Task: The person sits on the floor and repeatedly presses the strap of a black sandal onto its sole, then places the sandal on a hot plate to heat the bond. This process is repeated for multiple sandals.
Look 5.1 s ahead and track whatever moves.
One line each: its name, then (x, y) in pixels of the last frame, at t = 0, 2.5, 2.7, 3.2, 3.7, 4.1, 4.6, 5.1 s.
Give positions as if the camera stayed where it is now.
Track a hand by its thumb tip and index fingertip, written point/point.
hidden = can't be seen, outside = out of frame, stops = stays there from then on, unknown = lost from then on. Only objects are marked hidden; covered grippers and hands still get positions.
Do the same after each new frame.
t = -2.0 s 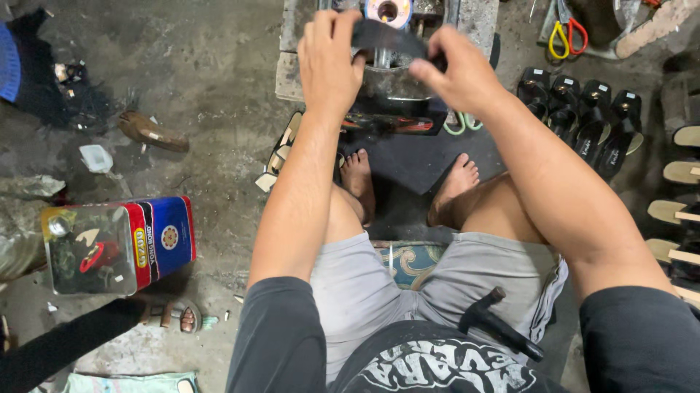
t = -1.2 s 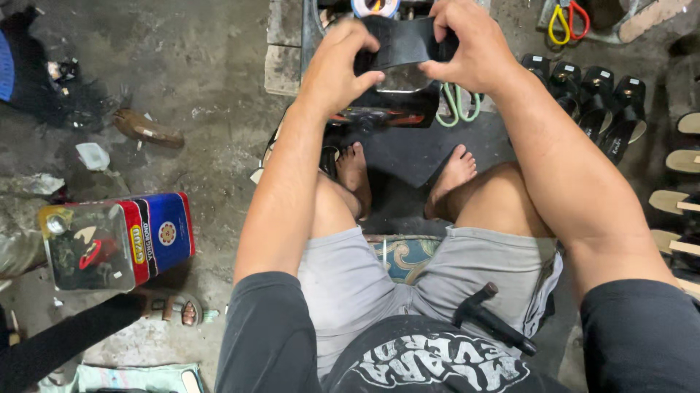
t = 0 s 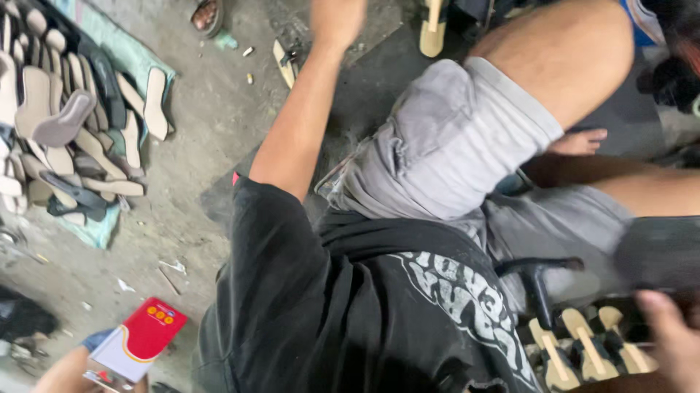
black rubber outsole: (662, 253) (631, 289) (631, 289) outside (577, 296) (606, 300) (586, 298) (573, 242)
black strapped sandal: hidden outside outside (608, 235) outside (612, 285) (614, 297) (648, 253)
right hand: (636, 277)/(673, 267) outside outside outside (631, 303)/(652, 279) (632, 294)/(660, 277) (612, 298)/(655, 284) (568, 332)/(583, 307)

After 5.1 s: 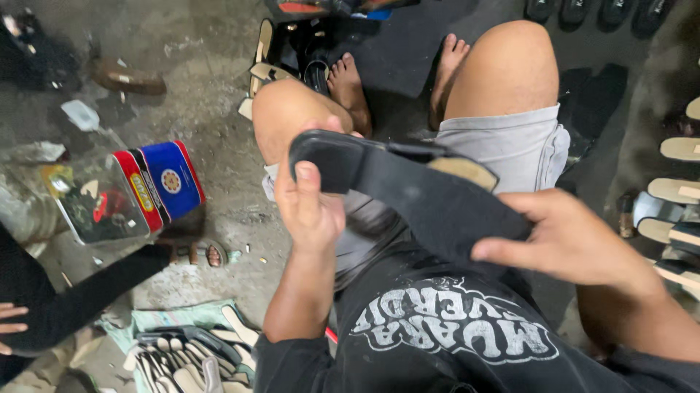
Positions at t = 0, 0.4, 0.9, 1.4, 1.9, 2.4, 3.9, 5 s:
black rubber outsole: (410, 191) (466, 174) (466, 186) (468, 191) (462, 201) (444, 197) (436, 155) (510, 149)
black strapped sandal: (427, 162) (448, 154) (449, 156) (448, 179) (453, 178) (439, 172) (455, 137) (516, 140)
left hand: (308, 171)/(317, 132) (424, 245)/(401, 181) (439, 190)/(431, 166) (438, 204)/(435, 159) (438, 204)/(440, 179) (417, 190)/(420, 176) (478, 168)/(480, 153) (490, 153)/(488, 139)
right hand: (482, 240)/(476, 210) (521, 147)/(540, 125) (495, 146)/(506, 124) (491, 175)/(493, 161) (477, 193)/(483, 173) (484, 172)/(487, 157) (493, 169)/(499, 140) (569, 162)/(561, 130)

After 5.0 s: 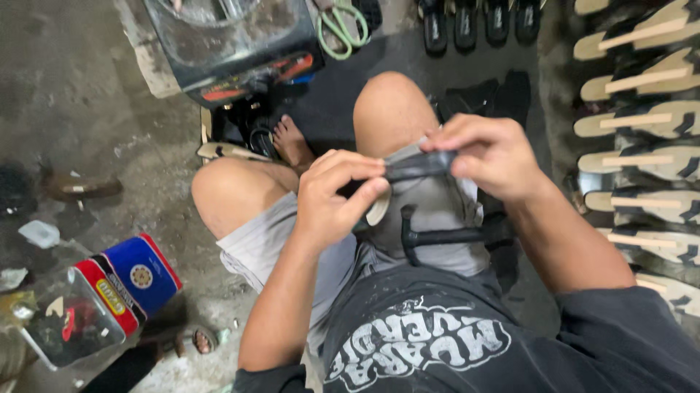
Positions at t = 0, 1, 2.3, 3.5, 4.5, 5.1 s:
black rubber outsole: (413, 170) (344, 206) hidden hidden hidden hidden
black strapped sandal: (407, 165) (339, 191) (331, 150) (331, 210) (375, 259) (351, 232)
left hand: (388, 181)/(382, 170) (327, 242)/(292, 219) (246, 219)/(267, 192) (326, 211)/(324, 201) (347, 257)/(348, 235) (334, 216)/(298, 178)
right hand: (455, 172)/(442, 147) (360, 203)/(348, 184) (368, 248)/(372, 231) (362, 220)/(354, 214) (416, 249)/(400, 236) (404, 246)/(391, 220)

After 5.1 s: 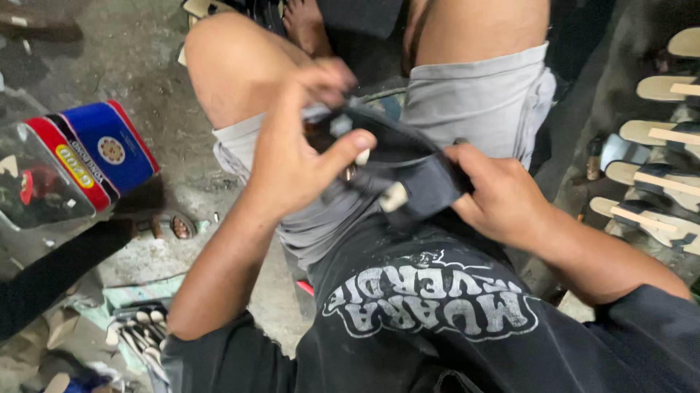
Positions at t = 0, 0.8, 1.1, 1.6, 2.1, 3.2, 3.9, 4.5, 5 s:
black rubber outsole: hidden (421, 162) (421, 161) (422, 168) (415, 150) (419, 158) (441, 184) (444, 210) (409, 186)
black strapped sandal: (388, 164) (404, 152) (403, 156) (405, 155) (398, 135) (402, 153) (418, 185) (416, 214) (388, 178)
black-handled hammer: (462, 151) (538, 198) (499, 210) (496, 209) (504, 172) (526, 210) (569, 199) (594, 171) (509, 194)
left hand: (374, 140)/(340, 76) (411, 216)/(401, 84) (416, 212)/(397, 81) (416, 207)/(406, 85) (413, 176)/(385, 56) (419, 207)/(402, 93) (435, 204)/(441, 123) (442, 190)/(447, 124) (413, 216)/(422, 139)
right hand: (443, 192)/(436, 157) (488, 199)/(487, 180) (455, 222)/(452, 212) (446, 212)/(444, 202) (454, 185)/(454, 175) (457, 206)/(462, 201) (487, 203)/(496, 199) (503, 202)/(506, 188) (454, 212)/(455, 205)

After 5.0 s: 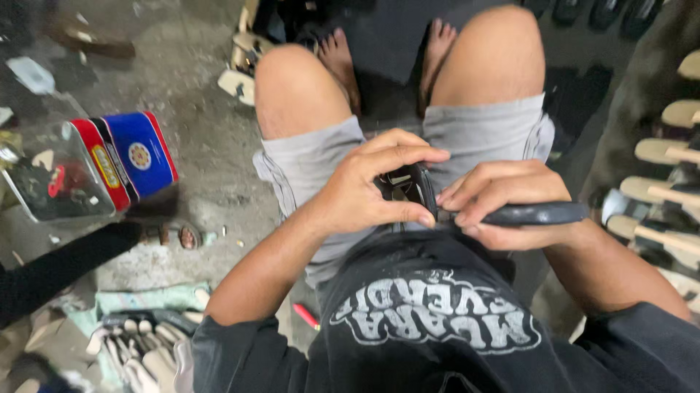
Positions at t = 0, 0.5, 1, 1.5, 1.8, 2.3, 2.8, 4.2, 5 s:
black rubber outsole: (429, 196) (422, 224) (397, 165) (412, 178) (422, 189) (418, 189) (423, 177) (423, 185) (433, 192)
black strapped sandal: (410, 188) (402, 193) (393, 188) (409, 188) (414, 190) (409, 190) (408, 180) (414, 199) (422, 206)
black-handled hammer: (520, 214) (502, 239) (503, 250) (502, 235) (506, 251) (494, 244) (502, 265) (510, 246) (505, 216)
left hand: (430, 225)/(445, 155) (425, 253)/(441, 212) (425, 265)/(444, 236) (443, 276)/(457, 201) (427, 253)/(435, 184) (432, 253)/(449, 190) (428, 205)/(369, 129) (432, 254)/(436, 170) (424, 226)/(409, 131)
right hand: (467, 226)/(469, 218) (458, 248)/(459, 241) (464, 267)/(461, 258) (461, 252)/(453, 239) (464, 269)/(462, 258) (455, 261)/(450, 250) (451, 237)/(465, 220) (457, 256)/(454, 243) (462, 237)/(460, 229)

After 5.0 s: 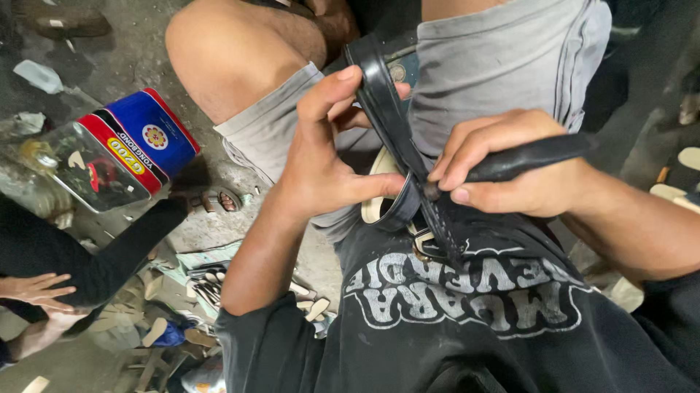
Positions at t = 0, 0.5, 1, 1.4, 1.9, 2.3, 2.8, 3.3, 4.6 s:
black rubber outsole: (407, 153) (414, 156) (418, 161) (427, 158) hidden hidden hidden hidden hidden
black strapped sandal: (396, 175) (401, 183) (404, 190) (407, 188) (470, 30) (384, 79) (396, 84) (406, 130) outside
black-handled hammer: (514, 160) (520, 159) (528, 145) (517, 180) (527, 163) (535, 148) stops
left hand: (408, 191)/(351, 82) (405, 174)/(360, 77) (408, 181)/(377, 86) (419, 179)/(375, 79) (431, 178)/(461, 144) (371, 76)/(371, 40) (392, 79)/(392, 57) (363, 125)/(377, 75) outside
right hand: (458, 197)/(453, 189) (457, 186)/(454, 175) (458, 184)/(450, 175) (493, 176)/(458, 144) (490, 149)/(467, 99) (426, 169)/(408, 131) (440, 132)/(414, 141) (465, 155)/(448, 151) outside

